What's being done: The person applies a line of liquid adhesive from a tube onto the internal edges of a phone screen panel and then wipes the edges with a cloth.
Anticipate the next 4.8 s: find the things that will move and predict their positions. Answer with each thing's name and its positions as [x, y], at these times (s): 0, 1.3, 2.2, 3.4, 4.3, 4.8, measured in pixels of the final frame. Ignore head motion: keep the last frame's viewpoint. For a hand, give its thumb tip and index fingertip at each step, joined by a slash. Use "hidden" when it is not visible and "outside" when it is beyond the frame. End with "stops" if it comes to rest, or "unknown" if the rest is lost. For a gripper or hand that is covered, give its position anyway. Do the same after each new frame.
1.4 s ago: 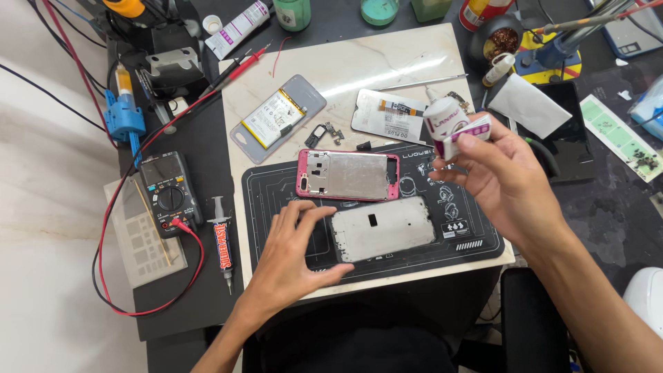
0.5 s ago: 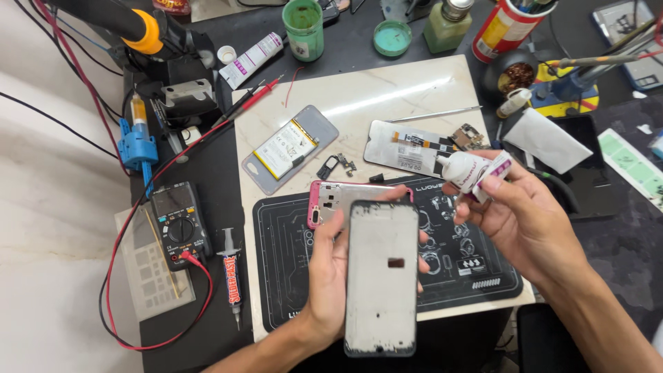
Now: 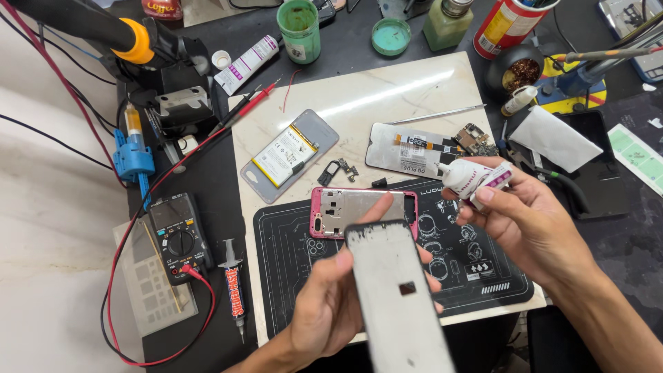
grey phone screen panel with black rim: [399, 306] [431, 307] [434, 314] [438, 317] stops
crumpled white and purple adhesive tube: [474, 180] [434, 297] [429, 310] stops
left hand: [348, 249]/[385, 200] [378, 319]/[407, 225] [390, 330]/[412, 231] [393, 332]/[415, 234] stops
right hand: [482, 189]/[462, 166] [418, 312]/[423, 268] [418, 306]/[419, 274] [422, 308]/[422, 278] [417, 313]/[421, 279] [414, 312]/[421, 279]

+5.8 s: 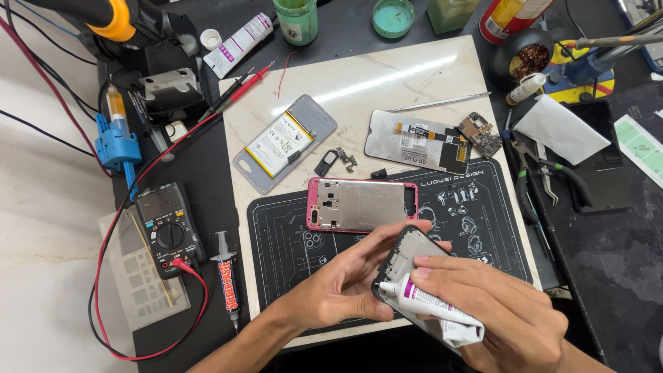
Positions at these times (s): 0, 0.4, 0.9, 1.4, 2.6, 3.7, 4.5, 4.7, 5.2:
right hand: [418, 305]/[427, 269] [422, 302]/[429, 266] [427, 301]/[431, 266] [420, 303]/[428, 267] [433, 300]/[435, 263] [432, 298]/[435, 265] [434, 294]/[437, 264] stops

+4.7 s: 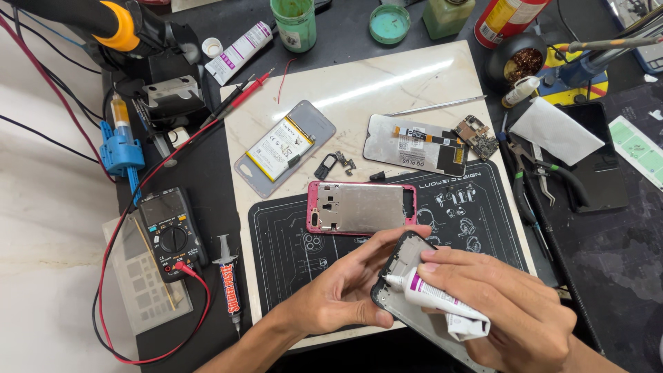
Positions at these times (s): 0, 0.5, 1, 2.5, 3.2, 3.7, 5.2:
crumpled white and purple adhesive tube: [439, 296] [440, 295] [440, 294] [443, 290] [446, 288] [448, 286] [451, 281]
right hand: [430, 294]/[433, 262] [435, 293]/[437, 260] [438, 289]/[439, 261] [453, 291]/[445, 257] [450, 283]/[445, 254] [449, 280]/[447, 252] [447, 274]/[450, 246]

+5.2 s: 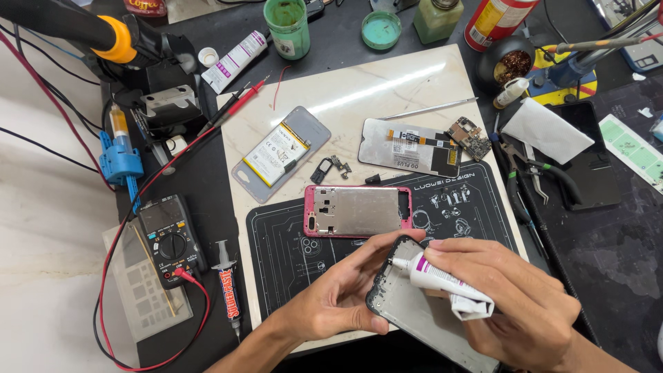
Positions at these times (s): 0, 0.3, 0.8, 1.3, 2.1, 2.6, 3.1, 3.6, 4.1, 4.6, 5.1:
crumpled white and purple adhesive tube: [443, 280] [444, 277] [444, 275] [447, 275] [448, 273] [449, 269] [446, 275] [448, 271] stops
right hand: [440, 273]/[441, 245] [445, 275]/[441, 244] [441, 271]/[443, 241] [443, 270]/[445, 239] [444, 270]/[446, 237] [443, 268]/[447, 236] [442, 272]/[442, 241] [445, 267]/[446, 235] stops

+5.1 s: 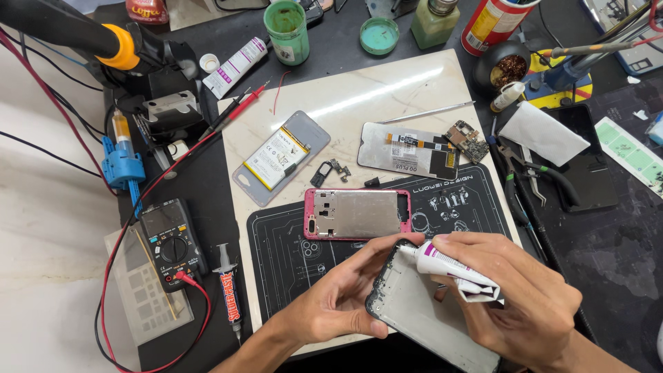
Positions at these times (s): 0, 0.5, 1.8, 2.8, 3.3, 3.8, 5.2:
grey phone screen panel with black rim: [441, 315] [442, 315] [381, 204] [416, 256] [434, 249] [432, 252] [437, 258]
crumpled white and purple adhesive tube: [451, 267] [453, 264] [495, 174] [478, 216] [432, 274] [420, 272] [419, 271]
left hand: [387, 337]/[414, 239] [386, 336]/[411, 242] [342, 257]/[312, 175] [398, 211]/[453, 233] [413, 206]/[451, 207] [414, 204]/[448, 206] [417, 211]/[449, 212]
right hand: [447, 267]/[449, 232] [449, 265]/[454, 232] [513, 171]/[466, 160] [473, 237]/[465, 203] [433, 278]/[422, 248] [417, 275]/[408, 240] [420, 273]/[409, 243]

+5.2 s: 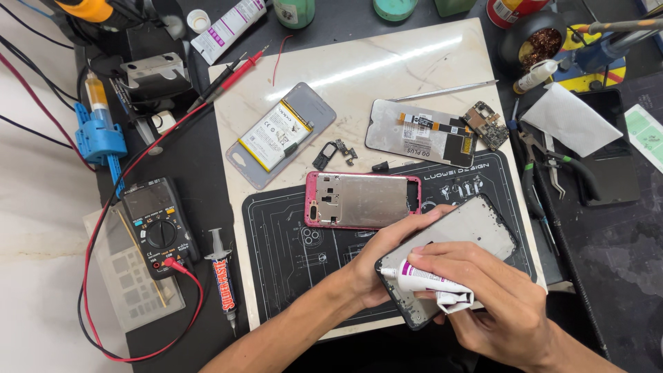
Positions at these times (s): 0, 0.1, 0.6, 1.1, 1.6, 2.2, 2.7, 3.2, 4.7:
crumpled white and purple adhesive tube: [431, 283] [432, 284] [431, 284] [428, 282] [429, 282] [429, 284] [431, 286] [431, 286] [427, 300]
left hand: [428, 212]/[460, 212] [428, 213]/[459, 213] [427, 214]/[459, 214] [428, 215]/[459, 215] [428, 214]/[458, 214] [428, 213]/[464, 214] [422, 208]/[457, 207] [422, 206]/[455, 205] [412, 199]/[447, 192]
right hand: [431, 283]/[422, 252] [431, 284]/[422, 253] [427, 285]/[422, 253] [423, 286]/[419, 253] [423, 287]/[420, 253] [429, 286]/[420, 254] [427, 288]/[422, 257] [426, 288]/[423, 257] [420, 303]/[420, 274]

